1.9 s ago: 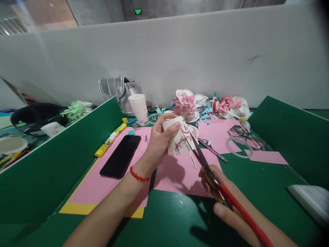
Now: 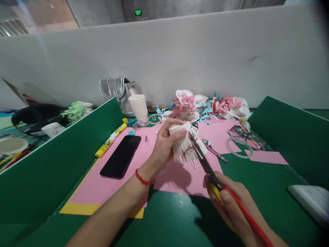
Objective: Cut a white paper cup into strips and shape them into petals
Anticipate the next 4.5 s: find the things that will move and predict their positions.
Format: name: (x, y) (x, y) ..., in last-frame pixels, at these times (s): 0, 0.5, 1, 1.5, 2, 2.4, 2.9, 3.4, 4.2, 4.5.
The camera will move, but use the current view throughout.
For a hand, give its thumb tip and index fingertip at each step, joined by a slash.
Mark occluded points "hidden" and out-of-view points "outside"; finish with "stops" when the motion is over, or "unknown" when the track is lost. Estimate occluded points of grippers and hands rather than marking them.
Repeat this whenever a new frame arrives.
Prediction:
white fringed paper cup with red print: (185, 143) (185, 143) (180, 138) (183, 141) (183, 141) (183, 141) (184, 142) (185, 142) (174, 134) (179, 137)
left hand: (188, 130)/(180, 126) (189, 129)/(181, 126) (185, 126)/(177, 122) (188, 128)/(180, 124) (188, 128)/(181, 124) (189, 129)/(180, 125) (189, 129)/(180, 126) (188, 128)/(181, 126) (179, 120)/(169, 118) (184, 124)/(175, 120)
right hand: (214, 189)/(204, 195) (214, 187)/(203, 195) (213, 207)/(200, 186) (216, 205)/(200, 183) (217, 204)/(200, 183) (220, 197)/(202, 188) (218, 189)/(206, 192) (216, 188)/(206, 195) (206, 201)/(198, 181) (213, 203)/(200, 182)

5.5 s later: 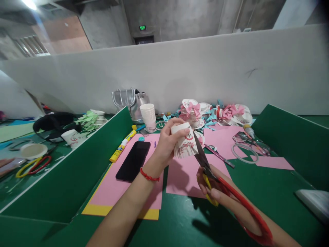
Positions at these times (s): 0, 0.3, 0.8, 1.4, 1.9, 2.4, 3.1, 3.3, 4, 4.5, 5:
white fringed paper cup with red print: (185, 141) (185, 140) (190, 143) (194, 145) (192, 141) (189, 138) (191, 137) (191, 139) (191, 136) (194, 138) (194, 139)
scissors with red and yellow handles: (213, 178) (216, 180) (218, 182) (218, 180) (216, 179) (216, 181) (219, 178) (218, 180) (222, 173) stops
left hand: (192, 130)/(183, 125) (191, 129)/(183, 124) (197, 133)/(188, 125) (198, 132)/(192, 130) (201, 130)/(189, 124) (196, 128)/(183, 122) (195, 127)/(184, 122) (197, 130)/(189, 123) (196, 126)/(189, 120) (199, 128)/(193, 124) (199, 129)/(194, 125)
right hand: (210, 186)/(198, 180) (212, 192)/(202, 175) (211, 190)/(202, 175) (207, 186)/(200, 179) (207, 184)/(200, 179) (206, 189)/(199, 182) (208, 185)/(201, 173) (207, 183)/(201, 178) (218, 188)/(204, 171) (215, 179)/(205, 172) (215, 178)/(204, 170)

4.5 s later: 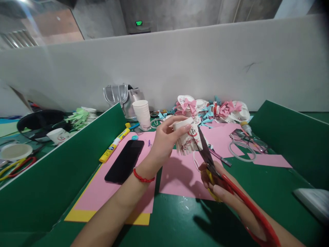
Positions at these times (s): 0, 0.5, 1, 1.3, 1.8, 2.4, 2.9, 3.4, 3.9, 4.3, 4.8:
white fringed paper cup with red print: (187, 137) (187, 138) (188, 138) (187, 138) (188, 138) (188, 140) (188, 140) (181, 133) (187, 140) stops
left hand: (193, 126)/(187, 121) (193, 127)/(188, 122) (193, 128)/(188, 122) (193, 128)/(188, 122) (193, 128)/(187, 124) (194, 128)/(189, 125) (194, 129)/(190, 126) (185, 121)/(180, 118) (196, 131)/(187, 126) stops
right hand: (209, 184)/(200, 174) (209, 182)/(199, 171) (211, 184)/(199, 174) (211, 183)/(199, 172) (213, 178)/(203, 177) (211, 178)/(204, 183) (209, 177)/(207, 189) (214, 194)/(201, 179) (213, 196)/(200, 180) (215, 191)/(201, 180) (214, 188)/(201, 178)

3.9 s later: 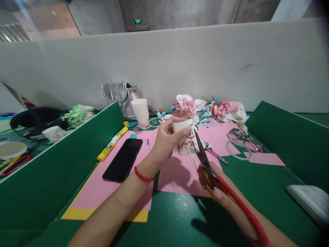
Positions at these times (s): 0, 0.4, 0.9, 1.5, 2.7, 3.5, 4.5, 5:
right hand: (210, 192)/(198, 177) (212, 187)/(199, 177) (212, 184)/(199, 175) (210, 176)/(201, 178) (208, 173)/(205, 188) (211, 189)/(197, 178) (211, 177)/(204, 182) (210, 177)/(204, 190)

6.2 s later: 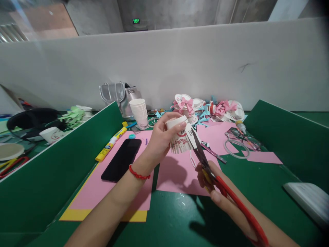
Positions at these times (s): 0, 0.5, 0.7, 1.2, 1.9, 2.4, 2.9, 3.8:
left hand: (188, 124)/(179, 118) (190, 125)/(181, 121) (191, 125)/(181, 121) (190, 124)/(181, 126) (190, 124)/(181, 127) (191, 126)/(181, 122) stops
right hand: (210, 191)/(196, 174) (209, 187)/(195, 173) (208, 186)/(195, 174) (212, 176)/(198, 177) (207, 175)/(201, 183) (209, 179)/(200, 183) (210, 189)/(195, 174) (208, 176)/(200, 180)

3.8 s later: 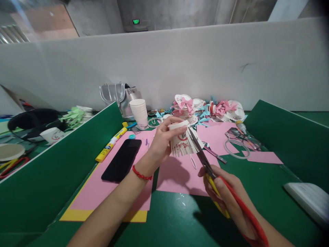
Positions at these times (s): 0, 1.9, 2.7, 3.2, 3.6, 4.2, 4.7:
white fringed paper cup with red print: (182, 139) (179, 134) (176, 131) (178, 134) (177, 134) (181, 138) (185, 142)
left hand: (191, 128)/(181, 124) (179, 114)/(177, 119) (177, 113)/(174, 114) (183, 120)/(179, 121) (180, 116)/(177, 121) (185, 124)/(180, 126) (189, 129)/(182, 131)
right hand: (209, 176)/(200, 180) (218, 198)/(195, 176) (214, 192)/(194, 174) (215, 189)/(197, 178) (216, 188)/(198, 185) (210, 181)/(201, 185) (209, 181)/(202, 189)

